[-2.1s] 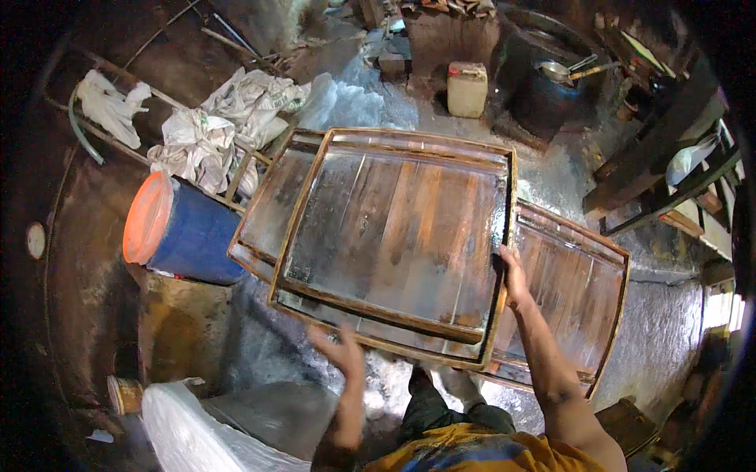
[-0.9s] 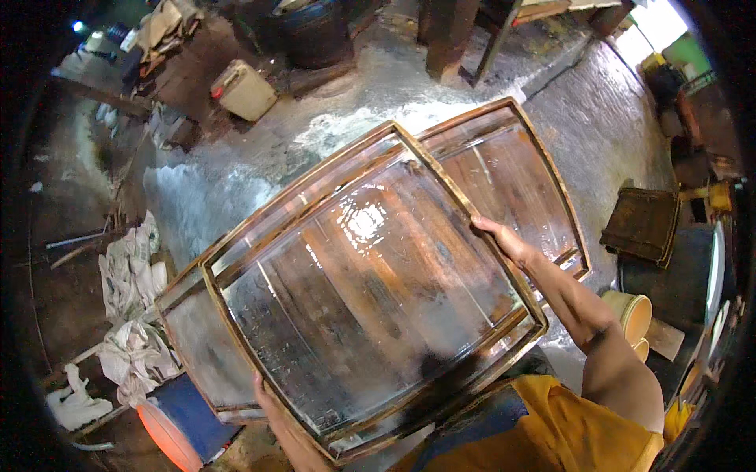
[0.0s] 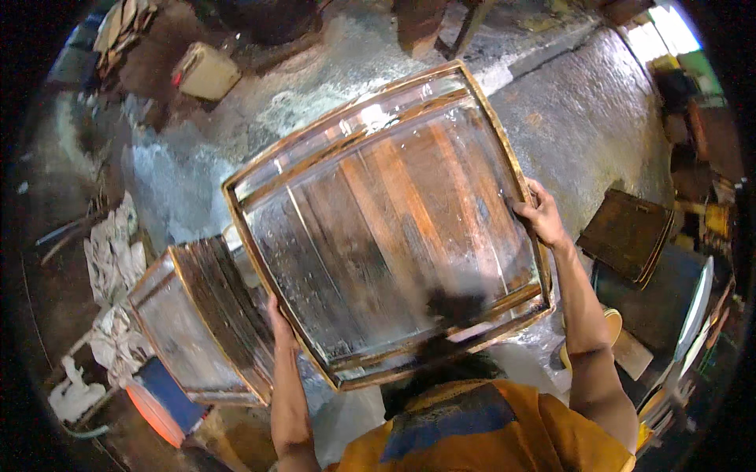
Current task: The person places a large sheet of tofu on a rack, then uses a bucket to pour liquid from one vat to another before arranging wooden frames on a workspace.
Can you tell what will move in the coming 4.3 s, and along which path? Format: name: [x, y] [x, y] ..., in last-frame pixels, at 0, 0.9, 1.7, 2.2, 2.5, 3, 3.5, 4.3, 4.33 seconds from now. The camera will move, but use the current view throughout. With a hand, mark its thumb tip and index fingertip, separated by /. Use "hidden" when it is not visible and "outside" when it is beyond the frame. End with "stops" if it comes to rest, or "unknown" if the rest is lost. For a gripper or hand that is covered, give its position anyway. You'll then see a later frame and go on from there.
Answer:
dark wooden tray with orange planks: [387, 224] [402, 224] [402, 255] [395, 246] [392, 249] [388, 247] [377, 248] stops
worn brown wooden tray: [189, 336] [189, 336] [189, 336] [189, 336] [189, 336] [189, 336] [215, 318] [220, 346] [221, 350]
left hand: [272, 291]/[286, 291] [334, 353]/[333, 356] [344, 364]/[322, 359] [370, 362]/[353, 356] [369, 373]/[353, 369] [372, 374]/[355, 368] [277, 385]/[273, 383] [302, 413]/[304, 408] [303, 418]/[305, 412]
right hand: [517, 207]/[513, 184] [541, 274]/[535, 276] [537, 298]/[547, 286] [494, 320]/[499, 298] [505, 322]/[510, 310] [502, 324]/[508, 303] [238, 295]/[216, 275] [250, 256]/[251, 253] [259, 267]/[256, 263]

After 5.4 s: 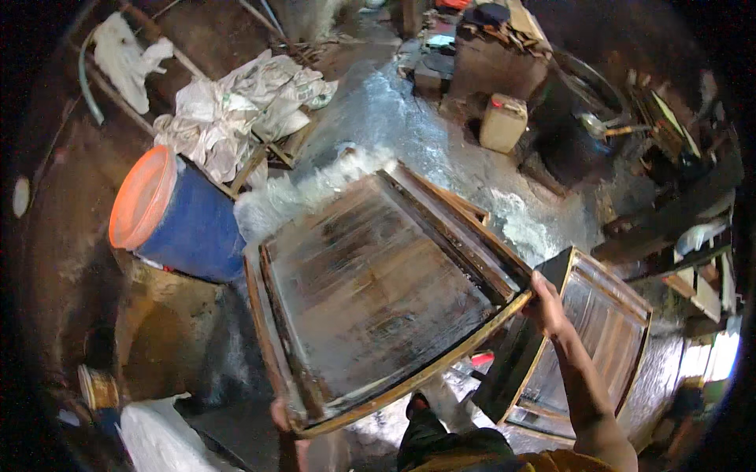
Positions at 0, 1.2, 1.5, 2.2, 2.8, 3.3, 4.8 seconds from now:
worn brown wooden tray: [378, 289] [482, 309] [457, 280] [502, 285] [609, 331] [630, 341] [613, 371]
left hand: [277, 396]/[295, 390] [317, 369]/[315, 366] [326, 242]/[309, 229] [349, 234]/[361, 243] [486, 278]/[489, 283] [533, 287]/[528, 287] [496, 387]/[496, 380]
right hand: [535, 275]/[522, 282] [536, 390]/[542, 367] [513, 325]/[510, 321] [552, 315]/[536, 322] [623, 353]/[613, 354] [645, 354]/[637, 354] [612, 427]/[610, 423]

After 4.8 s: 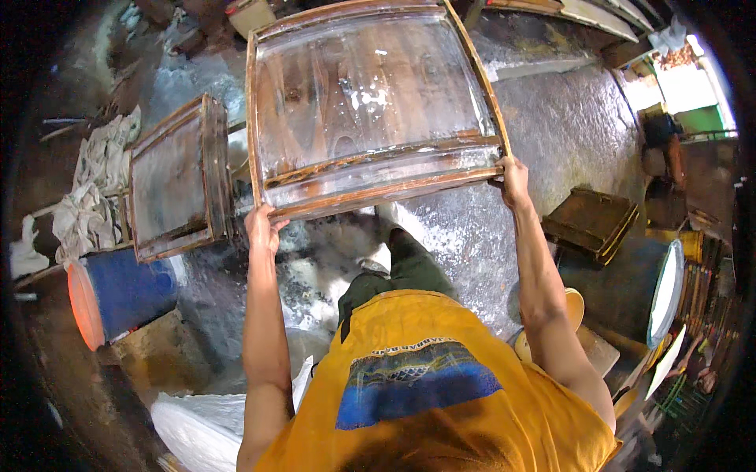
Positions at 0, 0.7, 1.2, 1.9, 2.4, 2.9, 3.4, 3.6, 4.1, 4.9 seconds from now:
worn brown wooden tray: [372, 100] [362, 96] [356, 75] [326, 57] stops
gray-brown wooden tray: [171, 183] [171, 183] [171, 183] [171, 183] [191, 189] [186, 198] [193, 202] [192, 204] [166, 206] [203, 184]
left hand: [269, 205]/[271, 200] [317, 205]/[292, 193] [310, 199]/[278, 192] [219, 210]/[197, 217] [235, 245]/[234, 240] [236, 262]/[234, 257] [229, 277]/[241, 264] [216, 285]/[228, 267] [158, 294]/[169, 277] [222, 249]/[239, 231]
right hand: [501, 160]/[496, 158] [458, 170]/[472, 154] [478, 164]/[492, 147] [322, 90]/[320, 76] [222, 94]/[225, 88] [224, 102]/[230, 104] [247, 105]/[248, 103] [252, 118]/[254, 113] [200, 95]/[209, 106] [213, 123]/[231, 118]

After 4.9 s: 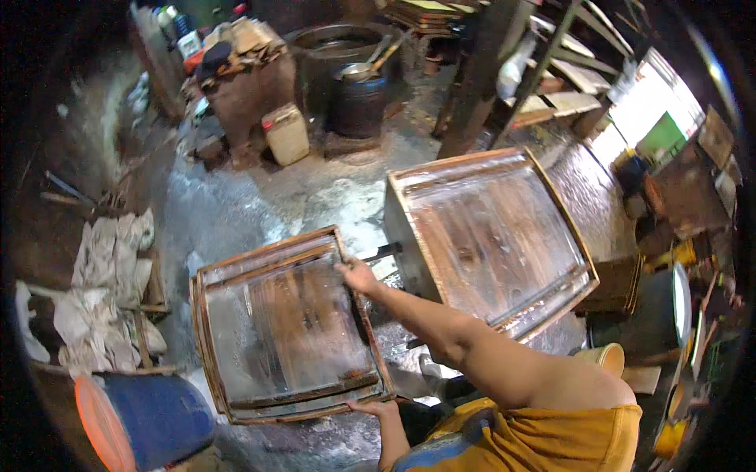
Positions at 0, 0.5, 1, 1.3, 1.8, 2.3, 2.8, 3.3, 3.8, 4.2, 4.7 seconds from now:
gray-brown wooden tray: [289, 324] [292, 322] [286, 323] [275, 315] [333, 302] [434, 262] [447, 257] [461, 254] [471, 268] [470, 265] [472, 261]
left hand: [344, 399]/[352, 377] [274, 403]/[264, 410] [219, 341]/[232, 340] [212, 337]/[225, 335] [221, 332]/[234, 328] [267, 304]/[284, 300] [279, 281]/[291, 280] [337, 403]/[339, 406] [361, 381]/[361, 379] [359, 383]/[359, 380] [433, 382]/[402, 364]
right hand: [333, 265]/[344, 260] [360, 298]/[376, 293] [385, 300]/[381, 306] [365, 296]/[363, 302] [418, 255]/[413, 277] [512, 214]/[501, 221] [529, 205]/[523, 210] [576, 302]/[567, 309] [579, 291]/[572, 300] [578, 294]/[573, 300] [556, 320]/[560, 296]

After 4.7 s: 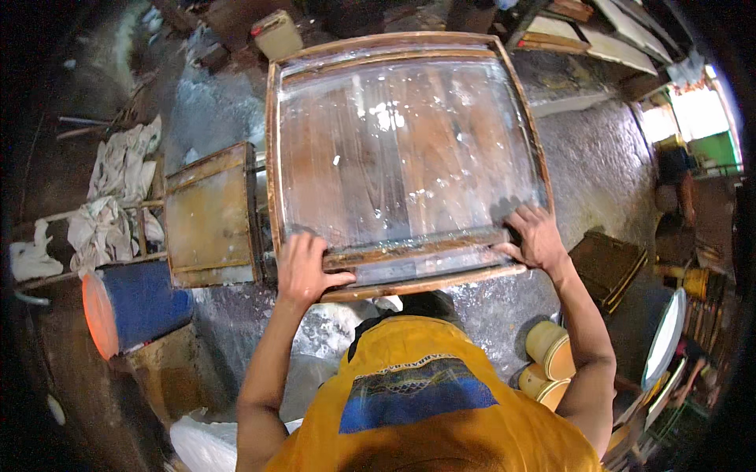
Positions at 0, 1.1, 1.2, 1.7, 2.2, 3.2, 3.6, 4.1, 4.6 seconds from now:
gray-brown wooden tray: [404, 159] [382, 151] [375, 155] [291, 124] stops
light yellow wooden tray: [213, 218] [213, 218] [213, 218] [213, 218] [198, 234] [181, 239] [197, 232] [213, 220] [209, 205]
left hand: [351, 276]/[323, 251] [356, 275]/[325, 269] [357, 276]/[330, 270] [240, 261]/[227, 262] [231, 286]/[232, 291] [209, 292]/[217, 284] [221, 286]/[229, 276] [244, 294]/[253, 290] [189, 239]/[199, 243]
right hand: [501, 248]/[514, 224] [503, 245]/[525, 226] [494, 227]/[515, 213] [246, 208]/[239, 192] [261, 196]/[263, 200] [227, 188]/[235, 195] [267, 184]/[268, 191] [286, 192]/[289, 194] [294, 208]/[297, 213]

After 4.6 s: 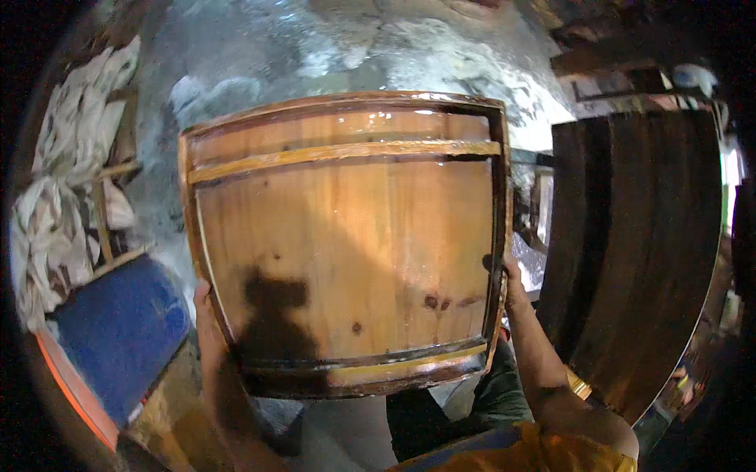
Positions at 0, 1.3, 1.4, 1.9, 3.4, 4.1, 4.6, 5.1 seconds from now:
light yellow wooden tray: [348, 242] [664, 281] [663, 274] [673, 273] [683, 333] [697, 323] [702, 308] [716, 340]
right hand: [504, 251]/[488, 251] [716, 266]/[704, 259] [709, 257]/[698, 251] [710, 254]/[704, 244] [678, 335]/[675, 332] [682, 350]/[692, 331] [675, 347]/[683, 324] [693, 351]/[700, 334]

